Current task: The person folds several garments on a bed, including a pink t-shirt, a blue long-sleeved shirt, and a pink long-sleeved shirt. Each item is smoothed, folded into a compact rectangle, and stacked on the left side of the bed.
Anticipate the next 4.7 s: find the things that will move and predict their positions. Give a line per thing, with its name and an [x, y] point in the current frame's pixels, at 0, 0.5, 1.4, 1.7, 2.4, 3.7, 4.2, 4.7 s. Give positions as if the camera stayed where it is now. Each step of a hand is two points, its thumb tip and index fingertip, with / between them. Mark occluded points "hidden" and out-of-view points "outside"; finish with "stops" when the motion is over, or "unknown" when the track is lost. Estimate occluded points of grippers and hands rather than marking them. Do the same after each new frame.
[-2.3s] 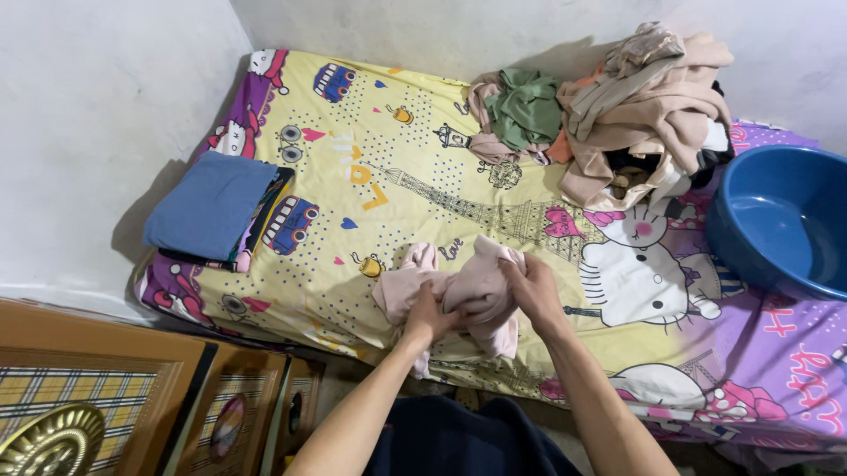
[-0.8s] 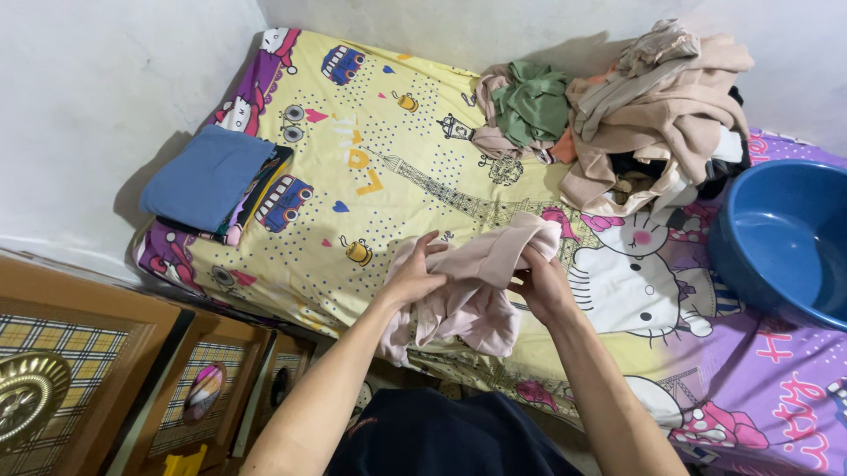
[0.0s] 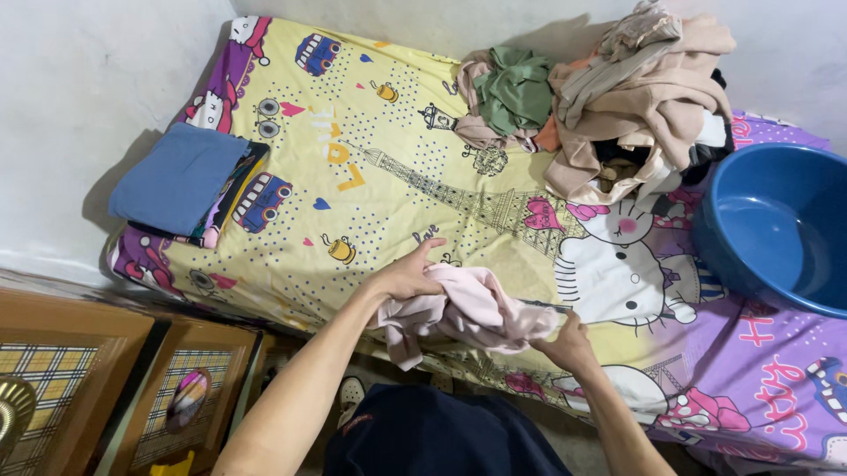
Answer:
pink long-sleeved shirt: [461, 312] [453, 322] [388, 338] [320, 361] [240, 377] [321, 380] [404, 292] [432, 265]
left hand: [438, 293]/[440, 241] [429, 305]/[413, 257] [370, 297]/[383, 263] [296, 326]/[317, 293] [209, 314]/[222, 288] [208, 307]/[225, 281] [295, 223]/[306, 206] [360, 212]/[374, 209]
right hand: [526, 330]/[562, 306] [482, 306]/[477, 294] [418, 349]/[425, 300] [344, 360]/[337, 332] [301, 431]/[313, 402] [471, 379]/[482, 373] [522, 246]/[545, 251] [506, 215]/[520, 217]

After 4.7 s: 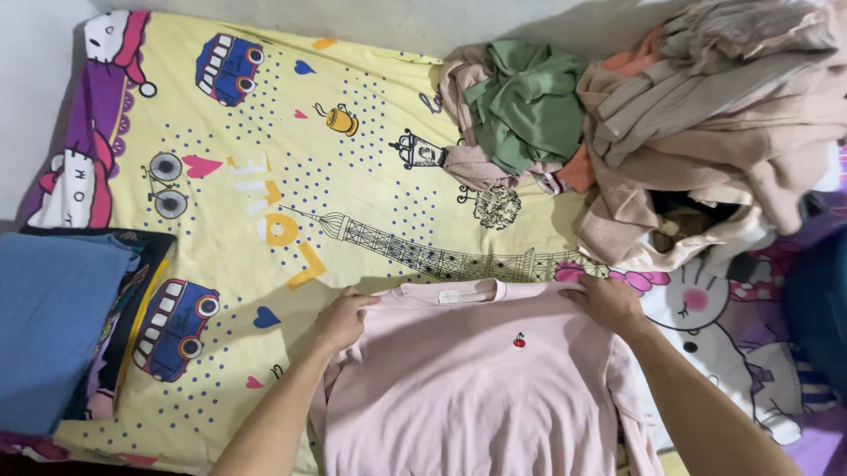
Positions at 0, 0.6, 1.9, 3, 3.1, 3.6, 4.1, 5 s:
pink long-sleeved shirt: [474, 383] [470, 324] [433, 302] [400, 303] [399, 304] [368, 308] [366, 299] [413, 310]
left hand: [361, 312]/[380, 301] [369, 245]/[374, 221] [312, 350]/[311, 357] [287, 338]/[283, 346] [267, 339]/[271, 345] [161, 336]/[151, 328] [127, 390]/[130, 384] [289, 320]/[254, 290]
right hand: [565, 293]/[581, 288] [530, 214]/[547, 214] [308, 239]/[318, 242] [249, 300]/[223, 285] [250, 301]/[226, 285] [218, 302]/[229, 300] [231, 258]/[240, 259] [327, 303]/[333, 261]

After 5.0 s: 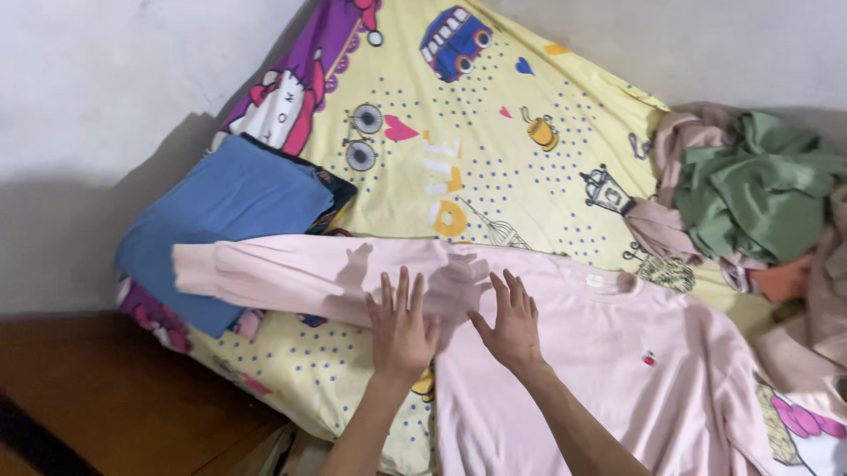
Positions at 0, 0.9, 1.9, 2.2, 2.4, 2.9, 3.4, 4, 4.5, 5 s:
pink long-sleeved shirt: [569, 370] [624, 399] [585, 384] [570, 380] [554, 375] [551, 371] [509, 345] [489, 328] [490, 337] [481, 339]
left hand: [435, 319]/[417, 274] [707, 471]/[716, 420] [539, 404]/[518, 388] [592, 416]/[576, 396] [557, 404]/[553, 389] [500, 366]/[490, 356] [401, 301]/[387, 301] [395, 326]/[361, 331] [355, 329]/[370, 332] [330, 344]/[304, 319]
right hand: [471, 314]/[496, 274] outside [610, 464]/[611, 457] [627, 394]/[629, 389] [620, 358]/[614, 340] [570, 317]/[570, 312] [491, 263]/[497, 265] [463, 255]/[473, 245] [386, 315]/[381, 290] [366, 263]/[380, 268]

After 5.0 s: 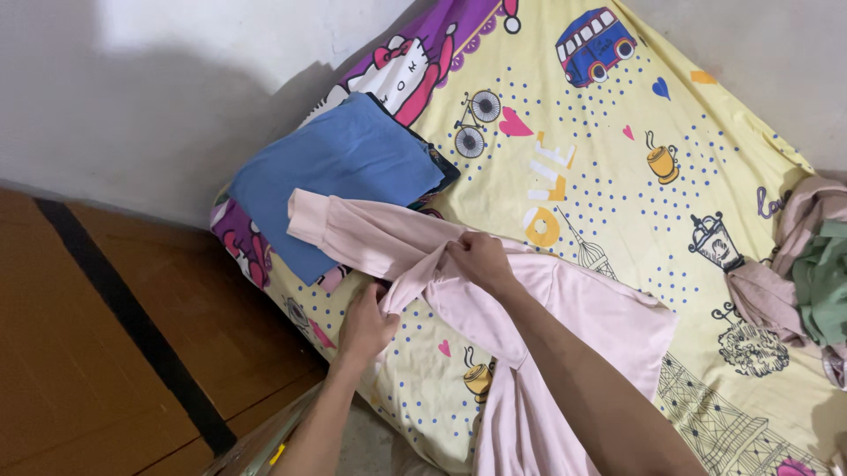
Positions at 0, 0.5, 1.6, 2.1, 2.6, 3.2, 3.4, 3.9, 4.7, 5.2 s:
pink long-sleeved shirt: [549, 350] [544, 351] [553, 368] [547, 369] [562, 381] [564, 393] [568, 384] [565, 405] [548, 366] [544, 372]
left hand: [395, 313]/[376, 283] [384, 334]/[373, 301] [333, 259]/[307, 258] [523, 425]/[513, 427] outside/[517, 472] outside outside [465, 455]/[444, 437] [374, 238]/[362, 236] [356, 214]/[355, 199]
right hand: [448, 245]/[459, 254] [449, 242]/[459, 248] [477, 274]/[480, 263] [565, 444]/[565, 418] [561, 471]/[569, 434] outside outside outside [463, 335]/[496, 298] [462, 335]/[489, 295]

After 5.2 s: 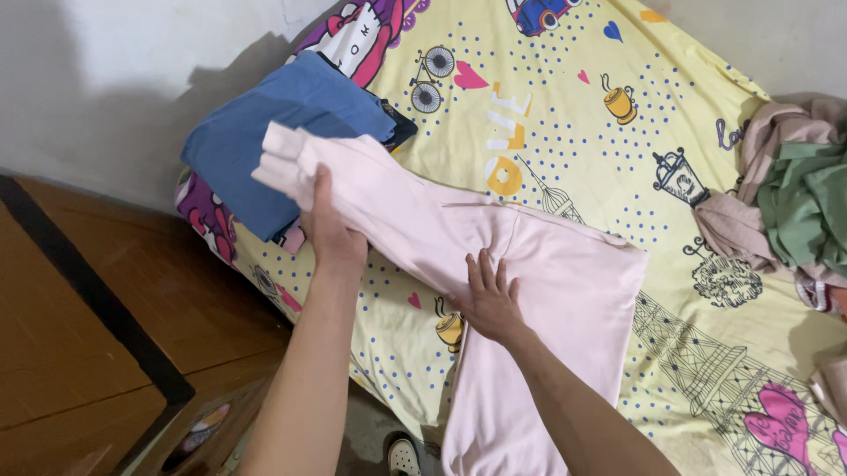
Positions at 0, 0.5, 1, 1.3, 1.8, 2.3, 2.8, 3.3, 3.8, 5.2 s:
pink long-sleeved shirt: [529, 317] [555, 389] [558, 377] [558, 370] [553, 370] [552, 373] [575, 380] [619, 306] [611, 275] [595, 296]
left hand: [322, 171]/[321, 160] [614, 392]/[616, 377] outside outside [506, 471]/[490, 462] [469, 457]/[447, 427] [480, 410]/[495, 411] [555, 285]/[550, 284] [582, 209]/[567, 198] [528, 272]/[511, 282]
right hand: [448, 296]/[472, 255] [630, 327]/[592, 354] outside/[578, 473] outside outside outside outside [686, 347]/[678, 348] [678, 254]/[668, 256] [640, 369]/[643, 386]

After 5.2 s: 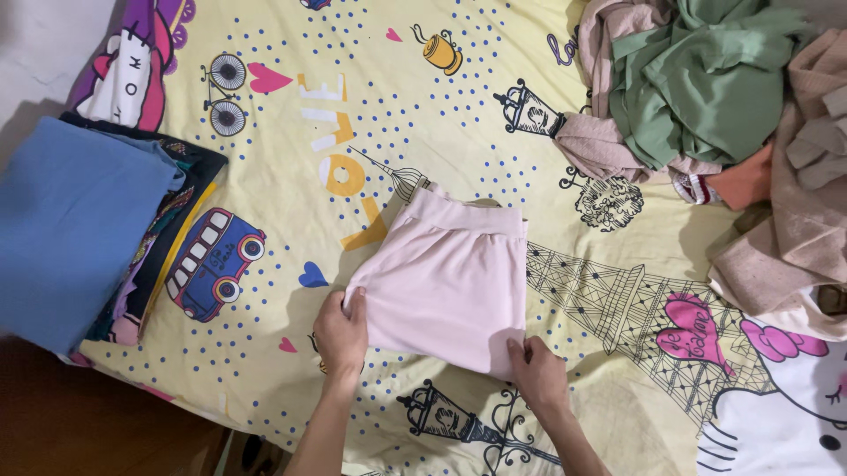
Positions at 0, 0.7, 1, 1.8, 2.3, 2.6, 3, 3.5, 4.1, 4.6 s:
pink long-sleeved shirt: [447, 284] [444, 282] [448, 279] [431, 299] [404, 335] [327, 313] [260, 137] [199, 50] [205, 60] [209, 44]
left hand: [362, 290]/[352, 304] [410, 215]/[399, 213] [401, 214]/[383, 212] [411, 331]/[363, 325] [353, 360]/[323, 323] [276, 333]/[230, 297] [216, 174]/[157, 132] [162, 92]/[101, 65] [196, 54]/[174, 21] [272, 145]/[238, 104]
right hand: [514, 341]/[525, 353] [497, 216]/[518, 225] [506, 213]/[529, 207] [466, 270]/[427, 236] [458, 295]/[416, 259] [388, 272]/[344, 227] [306, 98]/[261, 53] outside [216, 68]/[210, 19] [294, 173]/[311, 119]

